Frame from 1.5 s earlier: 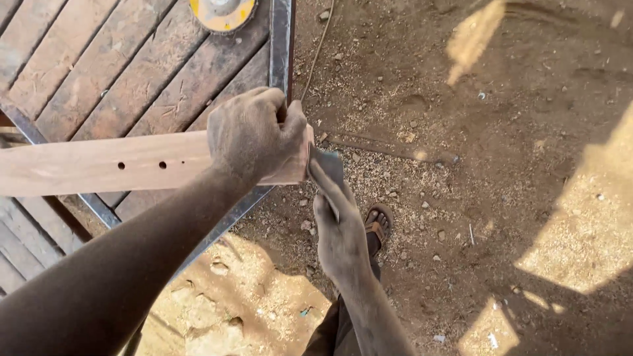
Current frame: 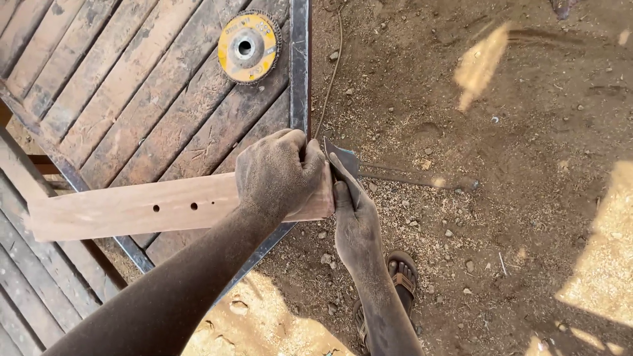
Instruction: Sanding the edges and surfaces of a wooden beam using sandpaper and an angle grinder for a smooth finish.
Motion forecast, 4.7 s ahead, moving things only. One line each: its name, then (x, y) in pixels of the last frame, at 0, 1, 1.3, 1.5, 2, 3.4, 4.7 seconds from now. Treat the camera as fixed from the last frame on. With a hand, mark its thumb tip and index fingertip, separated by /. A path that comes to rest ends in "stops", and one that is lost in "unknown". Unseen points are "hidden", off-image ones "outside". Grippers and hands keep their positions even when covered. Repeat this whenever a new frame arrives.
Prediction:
pale wooden beam with holes: (178, 204) (202, 215) (206, 219) (197, 218) (190, 194) (161, 180) (149, 178)
folded dark sandpaper: (342, 163) (382, 268) (437, 301) (438, 305) (396, 307) (331, 190) (347, 208)
left hand: (314, 144)/(299, 165) (327, 155)/(305, 172) (350, 226)/(329, 152) (336, 230)/(323, 153) (328, 154)/(306, 165) (298, 133)/(283, 148) (299, 131)/(289, 154)
right hand: (334, 183)/(328, 157) (386, 278)/(381, 267) (442, 303)/(426, 302) (440, 310)/(429, 298) (399, 310)/(385, 290) (318, 196)/(331, 162) (334, 243)/(313, 200)

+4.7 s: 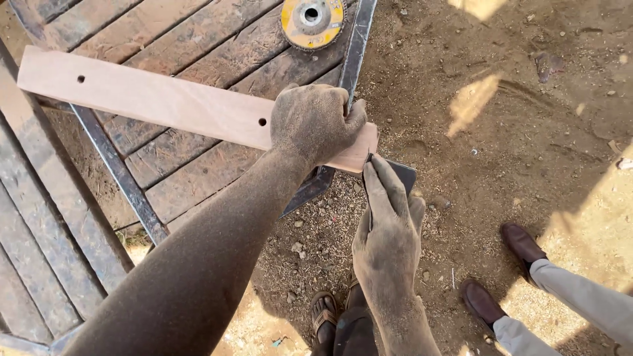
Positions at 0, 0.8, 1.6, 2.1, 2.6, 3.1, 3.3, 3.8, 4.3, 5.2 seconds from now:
folded dark sandpaper: (398, 178) (405, 166) (404, 157) (398, 183) (399, 169) (404, 144) (402, 161) (399, 173) (403, 154) (395, 195)
right hand: (371, 210)/(371, 164) (366, 199)/(376, 146) (367, 179)/(372, 137) (363, 217)/(367, 165) (365, 201)/(375, 148) (374, 163)/(378, 115) (375, 187)/(372, 141) (366, 200)/(370, 145) (374, 186)/(375, 132) (358, 211)/(374, 179)

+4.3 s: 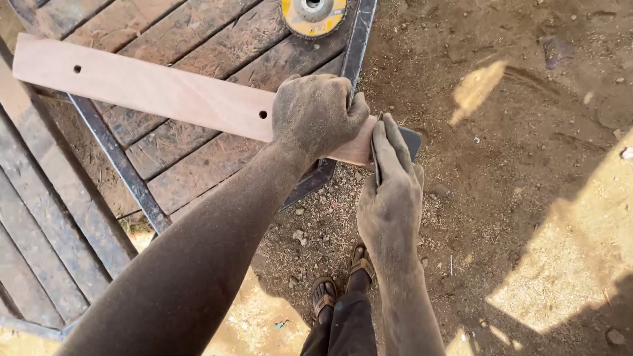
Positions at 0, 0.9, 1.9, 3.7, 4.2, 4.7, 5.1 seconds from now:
folded dark sandpaper: (405, 144) (396, 186) (349, 229) (232, 18) stops
green angle grinder: hidden hidden hidden outside (63, 185) outside (602, 330)
left hand: (359, 103)/(342, 114) (353, 94)/(337, 115) (348, 97)/(334, 111) outside (22, 228)/(60, 221) outside outside/(450, 307)
right hand: (376, 179)/(377, 125) (360, 206)/(376, 173) (363, 221)/(354, 205) (143, 187)/(152, 191) (52, 198)/(97, 184) outside outside/(583, 274)

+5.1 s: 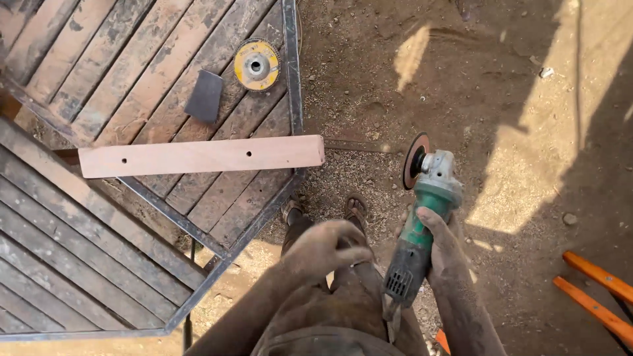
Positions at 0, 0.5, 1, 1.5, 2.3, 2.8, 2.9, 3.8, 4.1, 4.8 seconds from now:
green angle grinder: (420, 225) (336, 228) (327, 212) (331, 231) (321, 235) (323, 218) (322, 216) (317, 219) (316, 225) (321, 204)
left hand: (366, 251)/(364, 236) (276, 117)/(263, 132) (269, 116)/(259, 129) (267, 116)/(260, 128) (266, 115)/(258, 127) (267, 115)/(259, 127) (267, 115)/(259, 127) (267, 112)/(259, 126) stops
right hand: (423, 214)/(420, 203) (318, 205)/(339, 208) (312, 200)/(333, 196) (316, 222)/(343, 213) (306, 226)/(331, 221) (307, 212)/(334, 206) (306, 211)/(332, 205) (300, 210)/(329, 205) (298, 216)/(329, 215) (307, 195)/(331, 190)

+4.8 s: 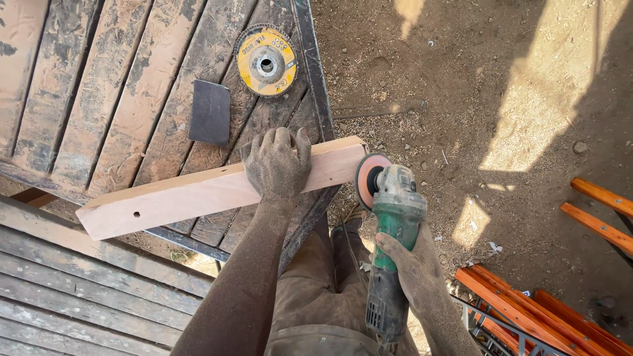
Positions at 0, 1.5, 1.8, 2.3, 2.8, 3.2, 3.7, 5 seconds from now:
green angle grinder: (394, 237) (386, 198) (384, 197) (381, 227) (383, 240) (380, 218) (384, 236) (405, 271)
right hand: (379, 234)/(395, 213) (362, 183)/(394, 181) (366, 183)/(395, 181) (378, 222)/(394, 204) (378, 233)/(398, 219) (371, 216)/(395, 198) (378, 226)/(394, 201) (387, 256)/(399, 229)

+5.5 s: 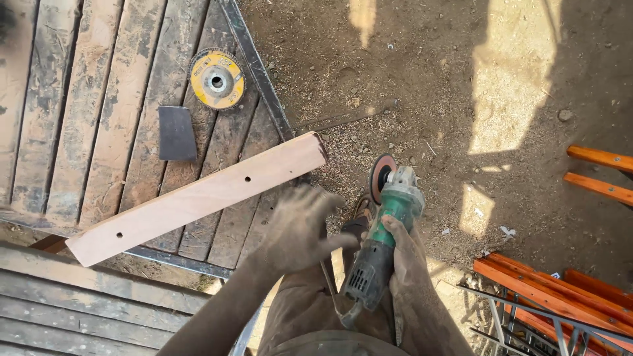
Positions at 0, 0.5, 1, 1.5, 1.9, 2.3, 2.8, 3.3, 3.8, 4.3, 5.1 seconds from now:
folded dark sandpaper: (177, 133) (177, 133) (177, 133) (177, 133) (177, 133) (177, 133) (181, 138) (209, 155) (348, 184) (440, 166) (431, 202)
green angle grinder: (388, 225) (440, 206) (481, 186) (239, 258) outside outside outside outside stops
left hand: (350, 236)/(340, 202) (452, 277)/(443, 230) (513, 243)/(487, 226) (279, 318)/(253, 312) outside outside (144, 352)/outside (157, 262)/(101, 272) (330, 201)/(325, 201) (435, 187)/(430, 168) (412, 197)/(431, 197)
right hand: (384, 215)/(380, 211) (446, 196)/(431, 202) (493, 198)/(469, 177) (285, 309)/(274, 287) (273, 295)/(277, 277) (188, 173)/(176, 157) (177, 163)/(136, 137) (190, 165)/(186, 142) (338, 181)/(340, 162) (441, 163)/(441, 154) (446, 205)/(436, 202)

